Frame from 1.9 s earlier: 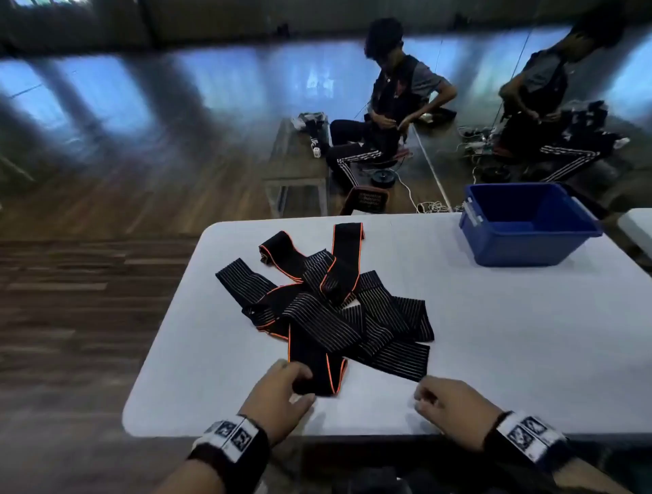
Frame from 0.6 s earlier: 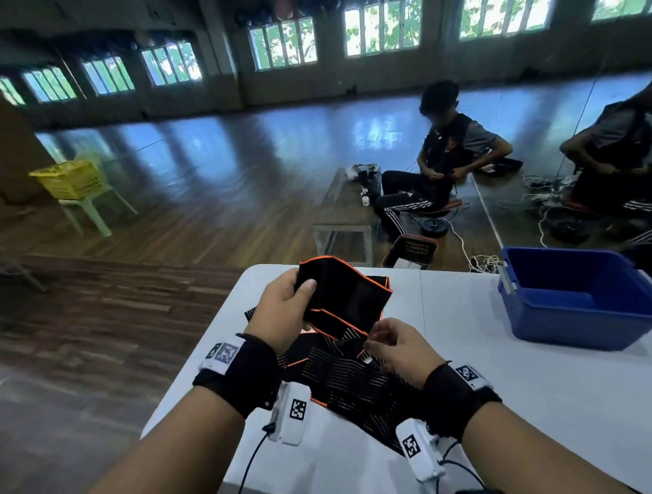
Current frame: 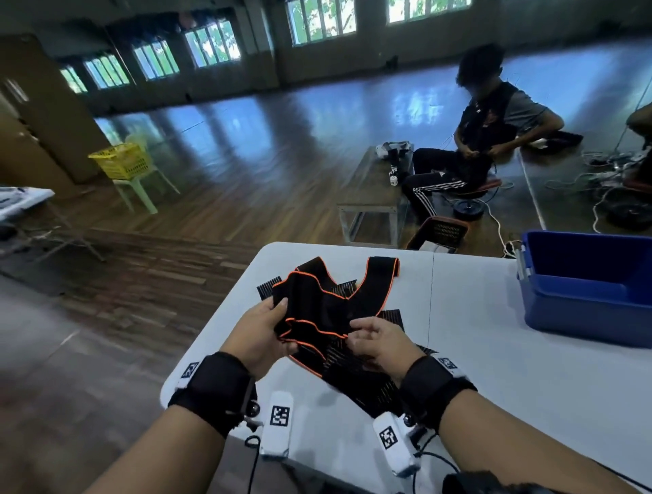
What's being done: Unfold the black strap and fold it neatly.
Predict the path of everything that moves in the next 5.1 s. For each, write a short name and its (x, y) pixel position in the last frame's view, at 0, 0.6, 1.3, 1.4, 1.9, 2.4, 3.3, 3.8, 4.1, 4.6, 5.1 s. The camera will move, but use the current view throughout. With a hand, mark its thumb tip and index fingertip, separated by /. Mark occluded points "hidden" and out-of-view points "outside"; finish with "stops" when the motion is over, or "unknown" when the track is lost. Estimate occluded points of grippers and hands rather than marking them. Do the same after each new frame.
black strap with orange edging and looped end: (316, 311) (286, 312) (305, 335) (306, 332) (313, 275) (307, 236) (382, 232) (465, 280) (515, 287) (505, 302) (498, 330)
left hand: (291, 299)/(306, 300) (266, 285)/(280, 288) (269, 332)/(269, 313) (276, 334)/(277, 323) (274, 266)/(269, 258) (280, 185)/(270, 163) (379, 171)/(376, 149) (480, 192)/(484, 173) (490, 247)/(473, 240) (483, 278)/(503, 230) (478, 271)/(481, 245)
right hand: (350, 344)/(350, 326) (305, 348)/(304, 337) (326, 328)/(336, 332) (322, 318)/(332, 323) (289, 223)/(316, 237) (324, 165)/(316, 167) (404, 168)/(395, 171) (463, 249)/(481, 245) (536, 230)/(549, 225) (524, 250)/(555, 227) (517, 410)/(502, 373)

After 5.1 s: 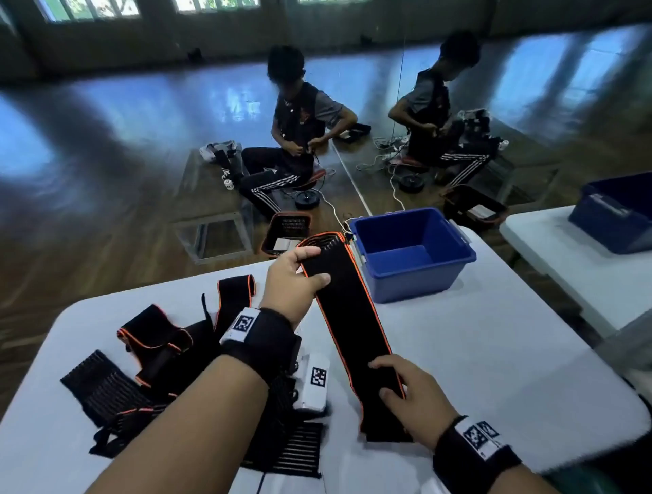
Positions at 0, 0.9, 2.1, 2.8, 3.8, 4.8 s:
black strap with orange edging and looped end: (354, 331) (340, 374) (342, 389) (343, 388) (341, 393) (352, 407)
left hand: (325, 280)/(320, 254) (319, 377)/(316, 363) (339, 448)/(319, 426) (330, 464)/(337, 423) (346, 442)/(329, 427) (336, 429)/(336, 453)
right hand: (387, 395)/(368, 370) (364, 428)/(368, 409) (366, 443)/(364, 410) (368, 465)/(364, 437) (371, 422)/(366, 404) (368, 420)/(384, 444)

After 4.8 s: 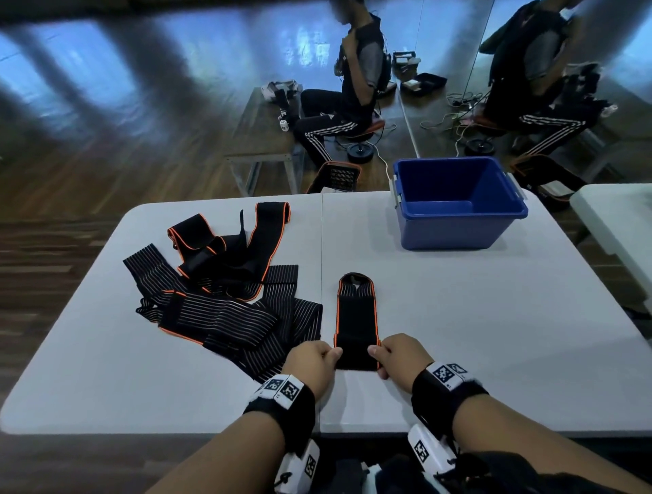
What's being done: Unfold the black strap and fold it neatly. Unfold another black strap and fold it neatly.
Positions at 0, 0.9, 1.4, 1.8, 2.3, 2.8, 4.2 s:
black strap with orange edging and looped end: (357, 326) (360, 324) (368, 330) (379, 312) (415, 284) stops
black strap with orange edging and striped tail: (212, 319) (212, 319) (212, 319) (212, 319) (212, 319) (197, 318) (178, 318)
left hand: (339, 344)/(335, 363) (344, 348)/(340, 343) (352, 331)/(348, 328) (365, 313)/(360, 307) (395, 294)/(392, 281) (260, 326)/(254, 309) (77, 254)/(79, 246)
right hand: (370, 344)/(382, 367) (380, 347)/(380, 351) (385, 344)/(384, 338) (400, 327)/(406, 316) (439, 298)/(451, 283) (327, 318)/(329, 311) (203, 340)/(207, 335)

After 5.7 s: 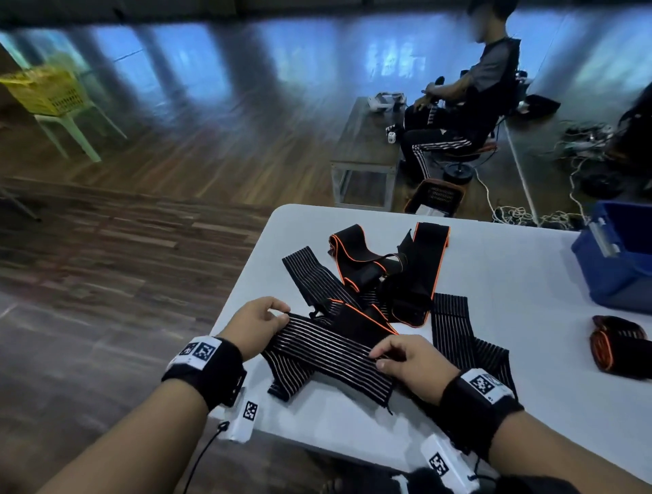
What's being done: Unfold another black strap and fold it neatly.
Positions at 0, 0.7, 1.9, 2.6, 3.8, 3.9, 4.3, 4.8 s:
black strap with white stripes: (318, 283) (318, 283) (346, 286) (430, 240) outside outside outside outside
black strap with orange edging and striped tail: (341, 348) (368, 340) (357, 347) stops
left hand: (286, 315)/(289, 314) (294, 265)/(283, 266) (319, 247)/(309, 249) (424, 198)/(419, 192) outside outside outside outside
right hand: (377, 364)/(372, 360) (397, 338)/(393, 328) (400, 292)/(395, 282) (503, 198)/(493, 204) outside outside outside outside

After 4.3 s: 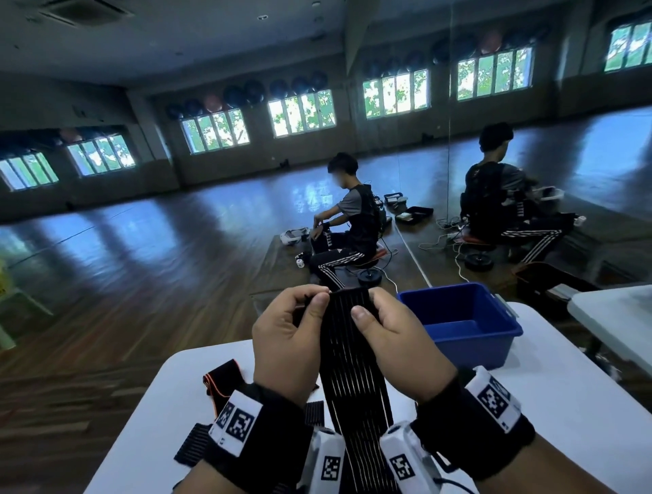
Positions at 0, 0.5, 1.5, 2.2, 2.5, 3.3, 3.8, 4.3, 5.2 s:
black strap with white stripes: (354, 382) (372, 389) (371, 454) (375, 434) (373, 436) (373, 455) stops
left hand: (323, 296)/(330, 294) (351, 340)/(359, 306) (340, 363)/(349, 347) (356, 380)/(359, 375) outside outside outside outside outside
right hand: (354, 305)/(349, 312) (366, 330)/(364, 301) outside outside outside outside outside outside outside

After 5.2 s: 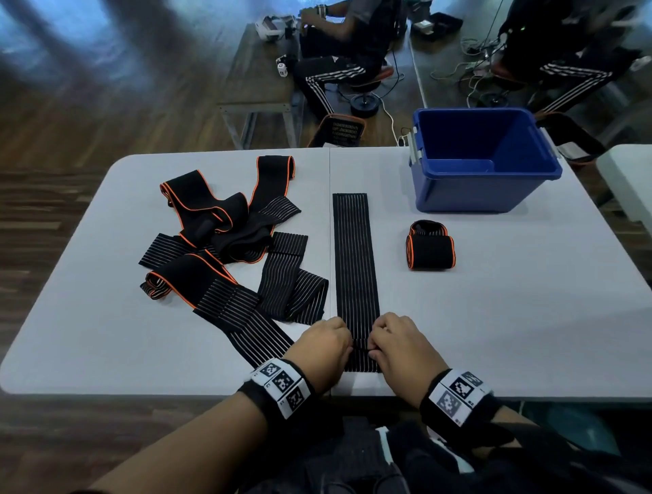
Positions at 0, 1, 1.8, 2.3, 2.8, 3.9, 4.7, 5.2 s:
black strap with white stripes: (356, 283) (362, 285) (363, 285) (365, 282) (365, 283) (366, 268) (364, 275) (365, 265)
left hand: (350, 344)/(348, 347) (346, 361)/(350, 338) (343, 335)/(352, 322) (354, 328)/(343, 348) (357, 320)/(339, 341) (346, 306)/(346, 317) (341, 310)/(354, 284) (352, 293)/(346, 302)
right hand: (372, 351)/(372, 352) (382, 355)/(373, 338) (372, 341)/(374, 322) (386, 327)/(399, 349) (384, 323)/(397, 339) (391, 307)/(393, 322) (376, 311)/(378, 296) (384, 290)/(389, 301)

